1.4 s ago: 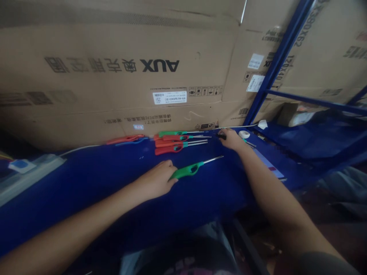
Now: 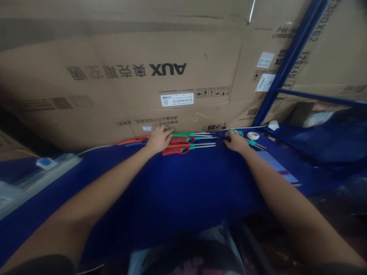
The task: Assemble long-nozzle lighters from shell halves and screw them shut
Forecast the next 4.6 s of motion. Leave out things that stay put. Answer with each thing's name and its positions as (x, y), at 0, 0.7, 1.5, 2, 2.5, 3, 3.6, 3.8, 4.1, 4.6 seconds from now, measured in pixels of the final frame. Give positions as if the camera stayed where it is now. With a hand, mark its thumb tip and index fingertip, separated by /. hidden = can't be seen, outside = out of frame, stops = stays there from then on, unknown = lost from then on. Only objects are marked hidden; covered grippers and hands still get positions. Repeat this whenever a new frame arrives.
red lighter shell half: (132, 141) (137, 138) (185, 174) (179, 169) (176, 169) (176, 168) (183, 158) (184, 175) (180, 183) (182, 180)
red lighter shell half: (132, 142) (137, 140) (186, 177) (180, 174) (178, 173) (178, 173) (180, 169) stops
left hand: (170, 135)/(174, 130) (140, 142)/(141, 143) (189, 179)/(188, 179) (173, 179)/(174, 166) (173, 177)/(174, 167) (173, 177)/(174, 167) (173, 175)/(173, 164) stops
right hand: (225, 141)/(225, 136) (210, 138)/(212, 140) (193, 178)/(189, 177) (195, 176)/(194, 174) (191, 175)/(189, 172) (190, 174)/(191, 174) (197, 152)/(197, 154) (195, 163)/(195, 166) (190, 176)/(192, 177) (192, 173)/(194, 173)

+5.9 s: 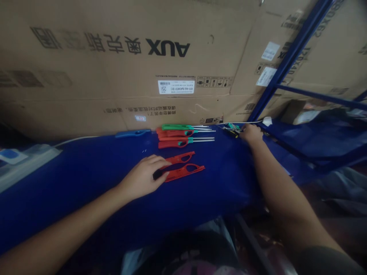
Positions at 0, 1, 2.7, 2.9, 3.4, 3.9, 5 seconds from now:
red lighter shell half: (183, 172) (178, 174) (168, 175) (162, 177) (162, 175) stops
metal lighter nozzle with wires: hidden hidden hidden (217, 130) (195, 152) (187, 161) (183, 171)
left hand: (167, 172)/(172, 166) (171, 181)/(170, 172) (157, 181)/(154, 179) (150, 183)/(149, 180) (159, 181)/(156, 170) (165, 170)/(167, 158) (169, 176)/(171, 173)

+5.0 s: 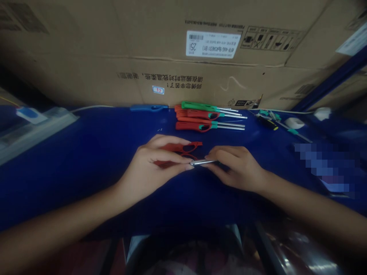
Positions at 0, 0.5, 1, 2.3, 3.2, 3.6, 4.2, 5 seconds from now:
metal lighter nozzle with wires: (208, 162) (211, 150) (214, 152) (216, 153) (215, 158) stops
left hand: (189, 165)/(193, 163) (189, 173)/(194, 147) (176, 153)/(181, 146) (179, 152)/(182, 145) (178, 161)/(185, 158) (175, 158)/(181, 157) (173, 155)/(177, 155) (173, 162)/(178, 155)
right hand: (205, 165)/(207, 164) (211, 153)/(203, 149) (214, 154)/(203, 151) (217, 156)/(198, 151) (214, 162)/(199, 159) stops

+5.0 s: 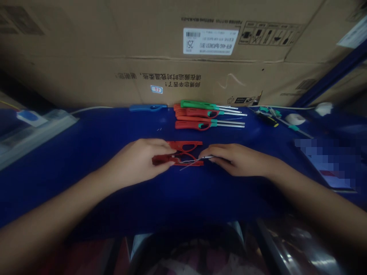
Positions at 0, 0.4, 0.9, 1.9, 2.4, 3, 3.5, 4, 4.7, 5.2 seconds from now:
left hand: (173, 161)/(178, 154) (174, 166)/(183, 158) (177, 166)/(184, 162) (177, 165)/(182, 159) (187, 162)/(189, 161) (187, 163)/(187, 163) (186, 163)/(187, 164) (186, 164)/(187, 166) (188, 162)/(188, 165) (186, 160)/(184, 163)
right hand: (213, 161)/(197, 160) (213, 161)/(198, 160) (214, 159)/(199, 158) (213, 157)/(208, 156) (213, 160)/(208, 161) (211, 163)/(207, 164) (208, 163)/(207, 163) (203, 164)/(208, 161) (200, 166)/(202, 161) (197, 166)/(190, 164)

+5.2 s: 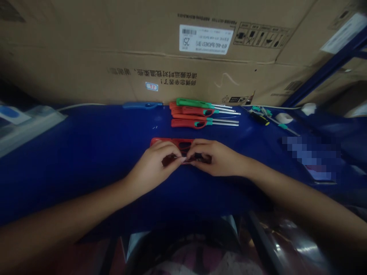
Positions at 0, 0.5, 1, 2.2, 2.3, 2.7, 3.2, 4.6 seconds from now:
left hand: (183, 158)/(181, 161) (175, 165)/(177, 165) (177, 167)/(178, 169) (180, 168)/(185, 169) (180, 169)/(185, 169) (180, 169)/(185, 170) (177, 166)/(185, 164) (177, 166)/(189, 164)
right hand: (194, 163)/(187, 161) (194, 163)/(193, 161) (194, 167)/(194, 167) (196, 167)/(191, 169) (197, 168)/(191, 170) (197, 167)/(193, 169) (200, 160)/(196, 161) (198, 164)/(191, 164)

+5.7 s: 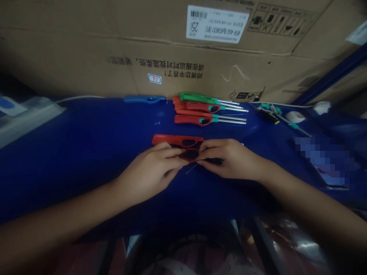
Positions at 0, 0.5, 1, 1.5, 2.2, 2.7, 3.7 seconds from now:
metal lighter nozzle with wires: (216, 154) (217, 154) (217, 151) hidden hidden (217, 154) (231, 155)
left hand: (181, 165)/(192, 164) (181, 164)/(193, 164) (181, 164)/(189, 164) (182, 164)/(187, 165) (182, 164)/(188, 163) (181, 164)/(188, 162) (179, 162)/(189, 155)
right hand: (202, 162)/(198, 165) (203, 163)/(199, 165) (204, 161)/(198, 163) (206, 160)/(199, 163) (204, 161)/(199, 162) (203, 155)/(198, 157) (279, 115)/(279, 109)

